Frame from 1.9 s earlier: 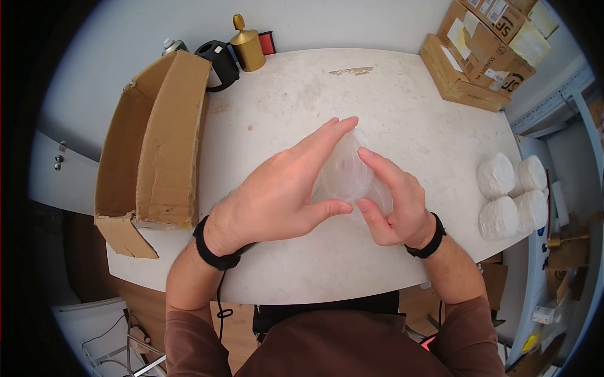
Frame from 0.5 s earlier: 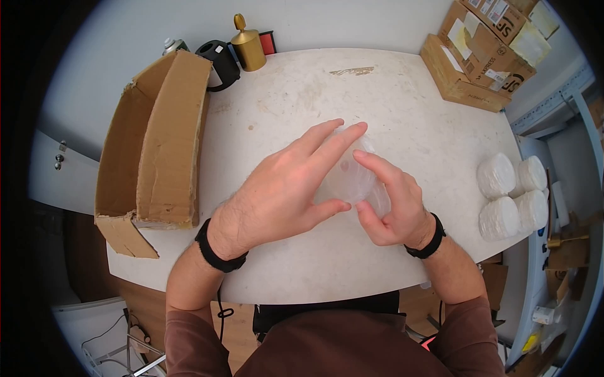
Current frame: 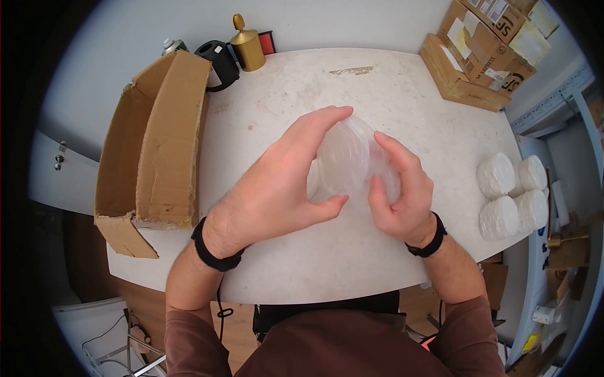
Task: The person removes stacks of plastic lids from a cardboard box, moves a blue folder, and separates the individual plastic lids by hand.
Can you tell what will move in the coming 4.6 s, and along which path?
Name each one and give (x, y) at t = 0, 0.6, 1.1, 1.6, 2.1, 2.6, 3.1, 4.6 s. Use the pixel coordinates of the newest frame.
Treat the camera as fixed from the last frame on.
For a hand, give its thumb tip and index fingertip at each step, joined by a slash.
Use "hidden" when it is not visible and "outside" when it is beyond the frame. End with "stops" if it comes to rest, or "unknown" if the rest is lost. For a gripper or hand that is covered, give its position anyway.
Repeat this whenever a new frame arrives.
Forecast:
small bunch of clear plastic lids: (378, 180) (372, 179) (371, 180) (370, 181) (369, 183) (371, 181) (369, 182) (357, 184)
clear round plastic lid: (342, 157) (294, 168) (295, 172) (295, 172) (295, 172) hidden hidden hidden
clear round plastic lid: (357, 150) (362, 131) (359, 133) (357, 135) (355, 137) (356, 137) (355, 138) (296, 172)
left hand: (334, 196)/(349, 111) (285, 198)/(290, 133) (295, 203)/(292, 145) (298, 199)/(296, 139) (303, 202)/(318, 149) (326, 197)/(317, 144) (318, 215)/(310, 136) (296, 210)/(297, 152)
right hand: (377, 178)/(377, 136) (381, 164)/(370, 146) unknown

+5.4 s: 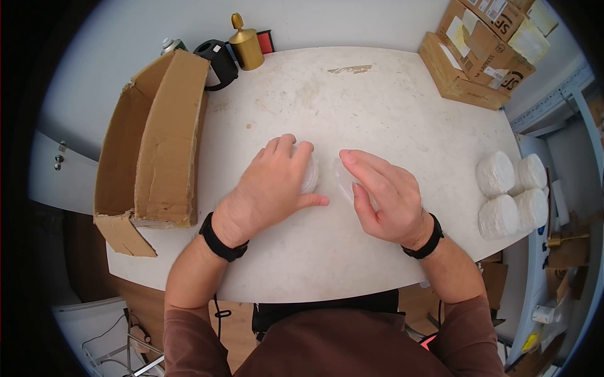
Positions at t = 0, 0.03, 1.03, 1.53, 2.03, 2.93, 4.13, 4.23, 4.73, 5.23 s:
small bunch of clear plastic lids: (356, 181) (356, 181) (354, 182) (356, 183) (365, 187) (369, 157) (360, 160) (359, 159) (359, 160) (352, 173)
clear round plastic lid: hidden hidden hidden hidden (362, 187) (339, 151) (296, 164) (296, 164) hidden hidden
left hand: (317, 201)/(306, 148) (316, 201)/(306, 149) (315, 198)/(321, 146) (343, 215)/(352, 115) (353, 227)/(383, 140) (330, 196)/(349, 105) (307, 189)/(307, 150) (307, 188)/(308, 149) (327, 210)/(319, 127) (342, 214)/(364, 128)
right hand: (365, 182)/(346, 156) (365, 181)/(346, 156) (362, 182)/(343, 156) (363, 186)/(356, 155) (357, 219)/(376, 158) (379, 173)/(379, 138) (375, 184)/(351, 156) (375, 184)/(351, 156) (368, 177)/(355, 151) (348, 207)/(354, 158)

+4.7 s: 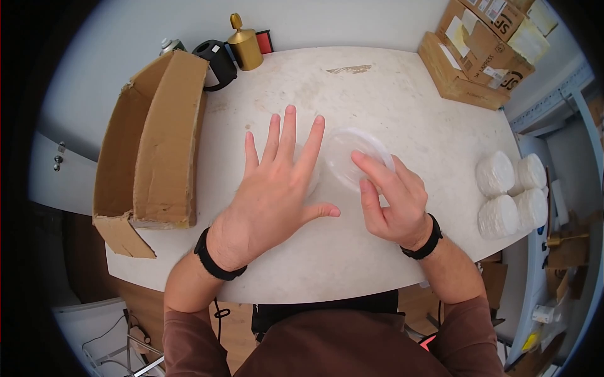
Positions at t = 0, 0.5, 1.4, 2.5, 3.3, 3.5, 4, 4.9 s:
small bunch of clear plastic lids: (359, 160) (352, 174) (344, 176) (344, 170) (360, 159) (364, 156) (369, 145) (362, 150)
clear round plastic lid: hidden hidden (341, 175) (341, 170) (343, 171) (342, 172) (309, 165) (294, 167)
left hand: (326, 210)/(318, 128) (341, 214)/(363, 129) (335, 215)/(358, 126) (335, 209)/(361, 128) (327, 208)/(361, 130) (322, 208)/(363, 131) (300, 201)/(329, 125) (299, 196)/(293, 141)
right hand: (368, 178)/(354, 151) (347, 207)/(353, 159) (339, 209)/(356, 150) (351, 200)/(355, 150) (379, 171)/(377, 139) (382, 168)/(381, 136) (384, 163)/(393, 127) (378, 167)/(384, 133)

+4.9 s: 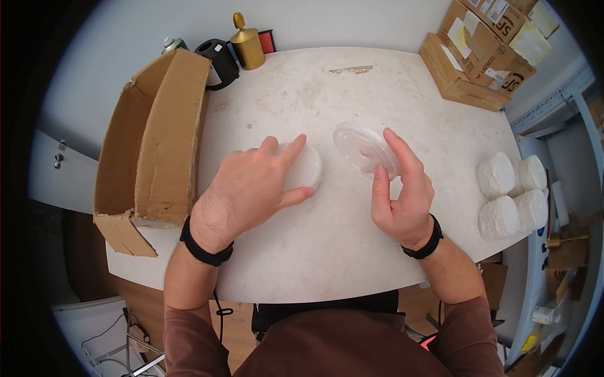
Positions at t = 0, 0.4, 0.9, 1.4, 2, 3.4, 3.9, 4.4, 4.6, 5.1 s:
small bunch of clear plastic lids: (365, 150) (364, 151) (363, 153) (363, 153) (359, 153) (296, 169) (298, 165) hidden hidden hidden
left hand: (301, 195)/(295, 141) (302, 198)/(294, 136) (309, 196)/(323, 151) (319, 184)/(314, 152) (320, 176)/(309, 154) (300, 201)/(303, 144) (308, 191)/(307, 141) (316, 183)/(309, 151) (316, 179)/(312, 149) (316, 179)/(325, 145)
right hand: (381, 167)/(387, 134) (381, 167)/(386, 135) (380, 168)/(385, 136) (379, 168)/(383, 136) (379, 171)/(369, 142) (348, 192)/(349, 149) (349, 189)/(345, 149) stops

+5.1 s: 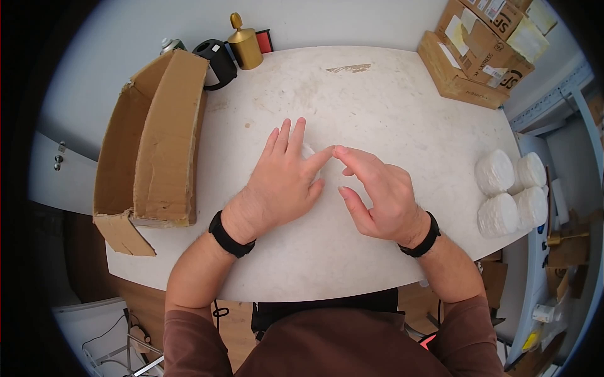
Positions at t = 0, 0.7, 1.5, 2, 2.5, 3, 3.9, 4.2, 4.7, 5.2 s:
stack of translucent plastic lids: (302, 163) (302, 163) (303, 173) (303, 178) (275, 227) (118, 111) hidden hidden hidden hidden
left hand: (314, 178)/(323, 143) (324, 185)/(322, 160) (299, 171)/(288, 142) (306, 182)/(294, 142) (268, 222)/(258, 159) (121, 104)/(115, 101) (179, 106)/(183, 113) (157, 76)/(158, 88) (370, 310)/(409, 215) (399, 231)/(404, 203)
right hand: (346, 186)/(339, 148) (346, 185)/(337, 151) (346, 185)/(336, 156) (345, 185)/(335, 152) (348, 187)/(338, 154) (346, 184)/(337, 153) (344, 186)/(329, 156) (344, 187)/(329, 160) (359, 181)/(352, 158) (496, 230)/(521, 198)

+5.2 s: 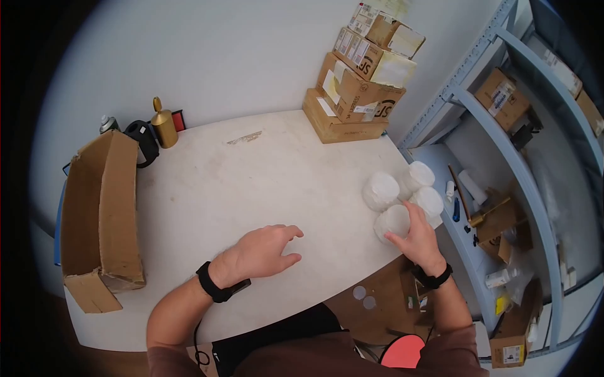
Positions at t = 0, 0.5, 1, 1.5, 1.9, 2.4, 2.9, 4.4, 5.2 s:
stack of translucent plastic lids: (394, 224) (392, 228) (344, 233) (254, 221) (252, 216) (244, 199) (257, 212) (264, 204) (260, 213)
left hand: (297, 257)/(297, 236) (285, 256)/(285, 234) (272, 248)/(271, 225) (248, 230)/(235, 197) (250, 224)/(237, 197) (251, 211)/(227, 184) (261, 227)/(242, 189) (230, 238)/(217, 198) (246, 232)/(257, 190)
right hand: (390, 234)/(405, 202) (390, 247)/(397, 205) (349, 252)/(342, 205) (259, 250)/(236, 192) (266, 241)/(255, 186) (243, 228)/(245, 174) (255, 233)/(247, 186) (257, 220)/(262, 180) (254, 234)/(251, 188)

